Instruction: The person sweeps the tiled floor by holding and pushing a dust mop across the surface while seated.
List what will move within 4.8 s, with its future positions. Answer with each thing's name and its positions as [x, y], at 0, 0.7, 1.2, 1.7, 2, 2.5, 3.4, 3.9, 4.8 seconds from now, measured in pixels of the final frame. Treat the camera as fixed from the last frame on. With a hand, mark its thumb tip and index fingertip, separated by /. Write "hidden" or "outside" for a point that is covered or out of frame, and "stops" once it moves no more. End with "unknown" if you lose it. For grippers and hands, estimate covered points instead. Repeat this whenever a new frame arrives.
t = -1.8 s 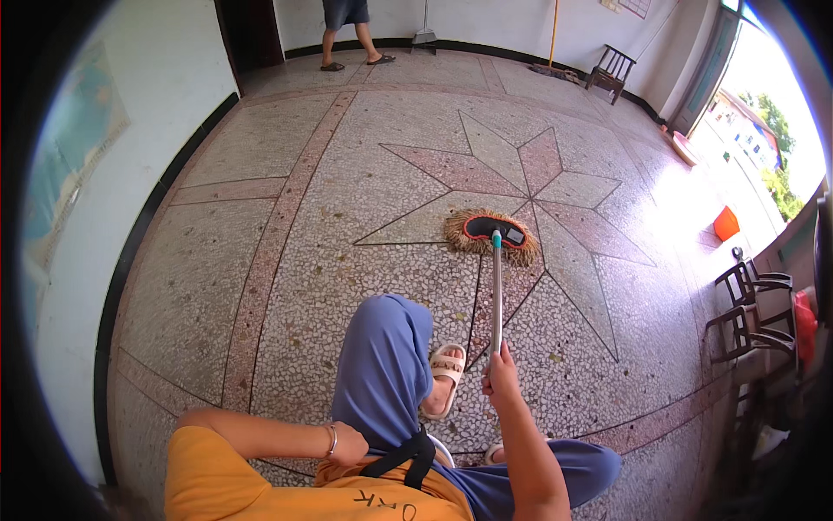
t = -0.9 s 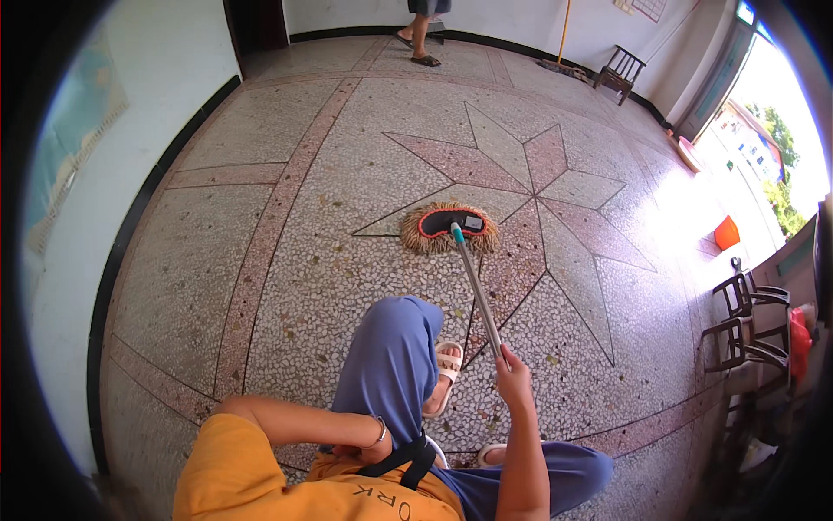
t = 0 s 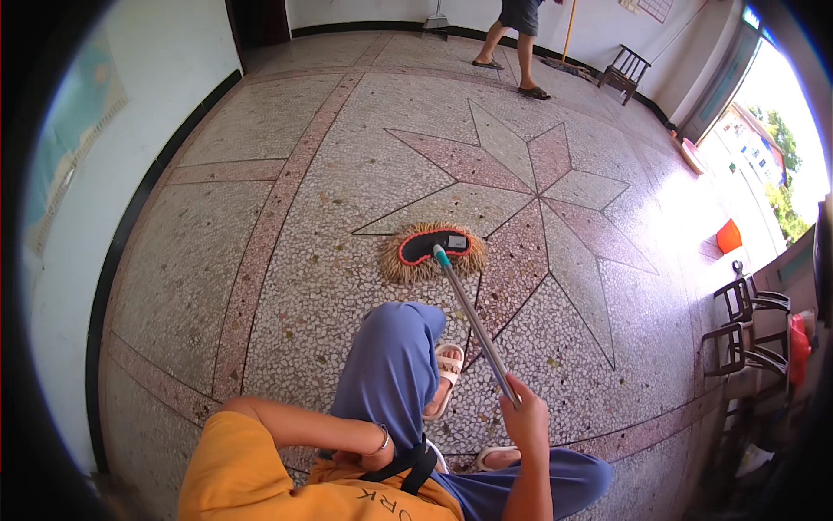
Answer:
dust mop with metal handle: [442, 259] [439, 296] [428, 243] [542, 336] [612, 378] [619, 370] [644, 321] [617, 362] [632, 308]
left hand: [371, 474]/[367, 469] [370, 471]/[366, 469] [359, 464]/[356, 463] [387, 480]/[378, 478] [380, 477]/[373, 473] [395, 472]/[385, 470] [407, 482]/[390, 479] [400, 465]/[384, 453] [419, 460]/[406, 458]
right hand: [507, 398]/[515, 379] [537, 459]/[541, 433] [485, 346]/[469, 346] [565, 495]/[546, 483] [574, 493]/[567, 478] [550, 463]/[546, 467] [606, 405]/[620, 392] [595, 499]/[614, 478] [604, 420]/[616, 399]

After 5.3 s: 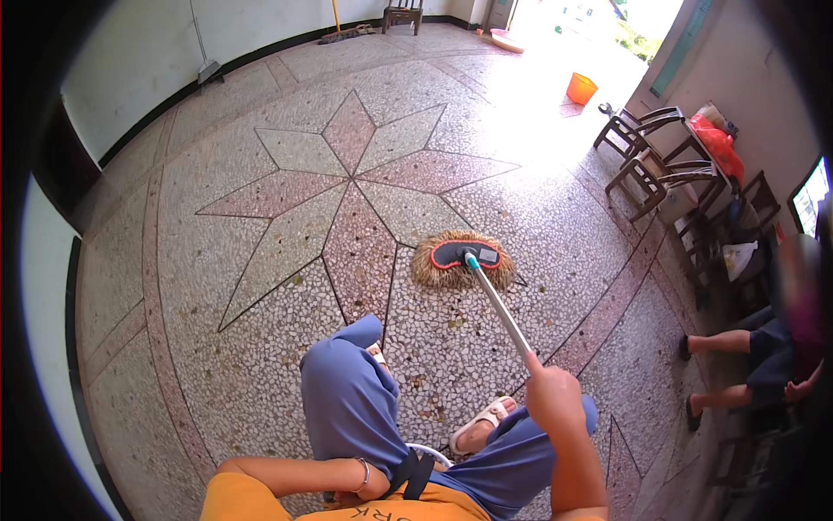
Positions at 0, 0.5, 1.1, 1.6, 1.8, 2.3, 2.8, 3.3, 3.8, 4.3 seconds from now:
dust mop with metal handle: [472, 264] [467, 237] [447, 257] [443, 239] [451, 290] [425, 240] [430, 229] [520, 360] [553, 321] [575, 280]
left hand: [357, 492]/[353, 494] [380, 489]/[370, 495] [359, 495]/[353, 493] [377, 491]/[373, 495] [375, 492]/[371, 496] [367, 495]/[365, 495] [407, 500]/[392, 499] [416, 503]/[391, 501] [376, 501]/[368, 504] [406, 503]/[391, 509]
right hand: [538, 382]/[537, 357] [504, 367]/[504, 337] [514, 381]/[510, 354] [493, 370]/[492, 342] [545, 434]/[544, 405] [490, 355]/[488, 331] [505, 341]/[500, 316] [612, 482]/[614, 462] [593, 431]/[596, 415] [617, 387]/[619, 368]

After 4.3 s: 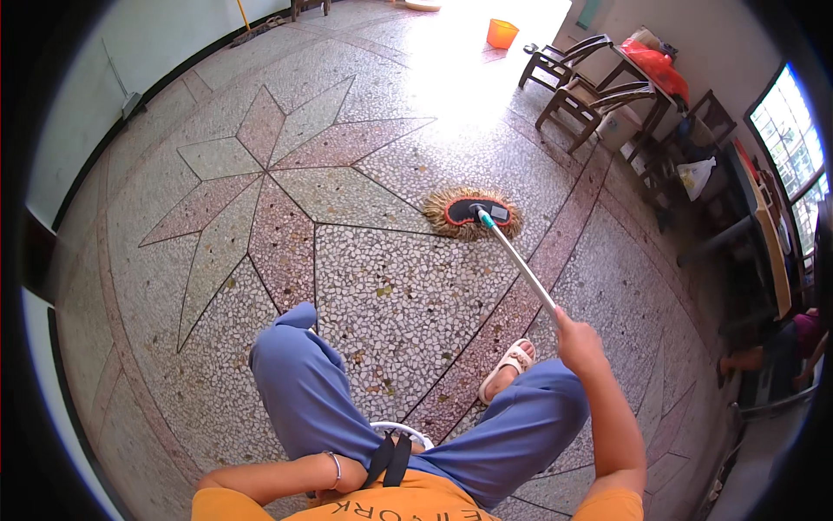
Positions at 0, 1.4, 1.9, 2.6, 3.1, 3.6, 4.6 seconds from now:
dust mop with metal handle: [487, 221] [518, 242] [502, 208] [533, 256] [493, 183] [528, 230] [504, 236]
left hand: [362, 486]/[352, 494] [454, 481]/[452, 480] [450, 480]/[447, 480] [481, 480]/[479, 482] [482, 476]/[478, 474] [513, 472]/[508, 471] [557, 402]/[541, 389]
right hand: [562, 332]/[561, 310] [609, 328]/[603, 308] [561, 274]/[560, 269] [623, 343]/[615, 321] [537, 247]/[532, 242] [607, 312]/[596, 291] [554, 351]/[547, 325]

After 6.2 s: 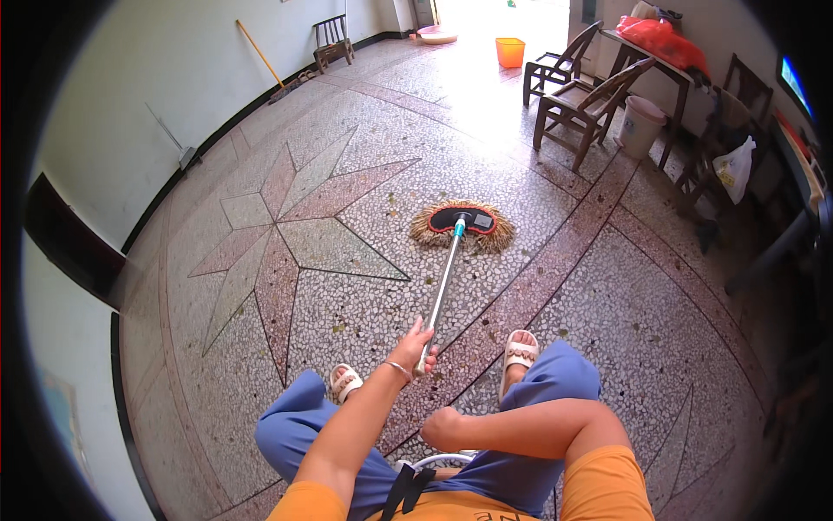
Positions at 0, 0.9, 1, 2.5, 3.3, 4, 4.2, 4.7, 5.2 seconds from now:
dust mop with metal handle: [459, 231] [503, 227] [504, 226] [470, 300] [481, 196] [445, 246] [441, 207] [446, 229] [514, 253]
left hand: [433, 335]/[433, 327] [472, 325]/[469, 312] [474, 322]/[471, 310] [376, 444]/[384, 428] [459, 262]/[461, 267] [383, 345]/[392, 358] [407, 266]/[415, 276] [419, 355]/[412, 340] [460, 370]/[459, 357]
right hand: [440, 441]/[440, 439] [443, 459]/[444, 456] [442, 455]/[442, 454] [446, 478]/[445, 474] [442, 452]/[440, 448] [435, 478]/[436, 474] [436, 466]/[437, 462] [430, 457]/[428, 450] [439, 473]/[436, 468]

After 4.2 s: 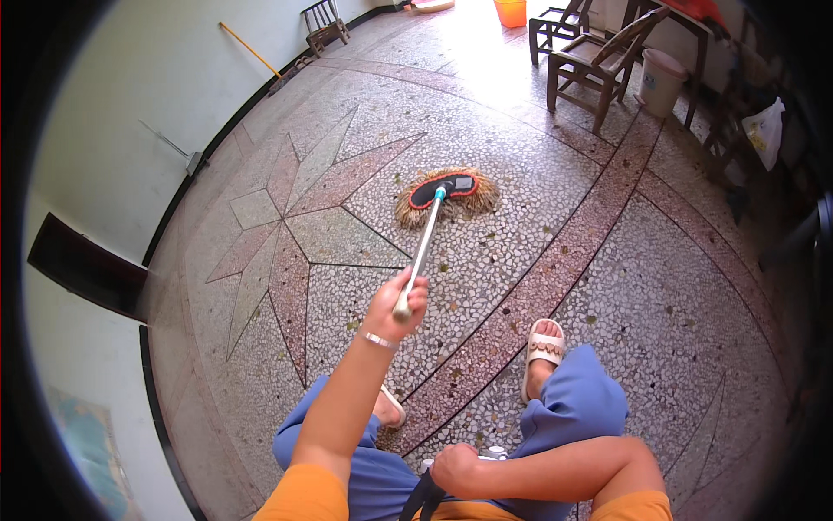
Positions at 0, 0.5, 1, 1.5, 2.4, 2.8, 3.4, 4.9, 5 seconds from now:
dust mop with metal handle: [440, 195] [452, 216] [529, 245] [534, 190] [431, 203] [422, 242] [404, 307] [345, 300] [345, 272]
left hand: [407, 267]/[416, 278] [429, 361]/[423, 342] [468, 386]/[470, 367] [490, 294]/[493, 292] [422, 303]/[426, 308] [433, 374]/[441, 383] [485, 451]/[491, 438] [477, 453]/[486, 444] [479, 448]/[487, 440]
right hand: [448, 478]/[451, 471] [442, 469]/[441, 461] [453, 483]/[451, 477] [457, 469]/[454, 461] [461, 475]/[462, 470] [468, 421]/[463, 405] [504, 460]/[506, 431] [452, 409]/[452, 370] [437, 366]/[437, 335]

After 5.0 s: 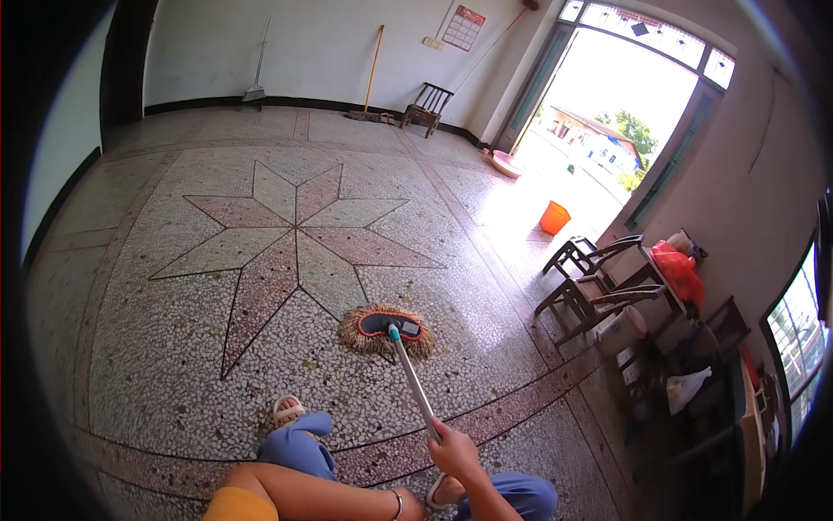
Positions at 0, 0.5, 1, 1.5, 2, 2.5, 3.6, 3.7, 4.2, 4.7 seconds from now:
dust mop with metal handle: [394, 335] [392, 343] [397, 349] [405, 315] [429, 373] [402, 287] [430, 384] [427, 367] [443, 438] [408, 376]
left hand: [411, 516]/[416, 513] [403, 486]/[401, 482] [411, 518]/[414, 510] [391, 480]/[393, 471] outside/[427, 514] [399, 514]/[406, 502] [412, 518]/[413, 501] outside/[417, 506] [409, 499]/[411, 480] [411, 490]/[412, 470]
right hand: [430, 439]/[434, 419] [429, 466]/[433, 444] [435, 468]/[441, 444] [417, 420]/[421, 399] [469, 468]/[468, 451] [406, 370]/[407, 357] [469, 475]/[461, 454] [452, 453]/[446, 432] outside [446, 476]/[444, 453]

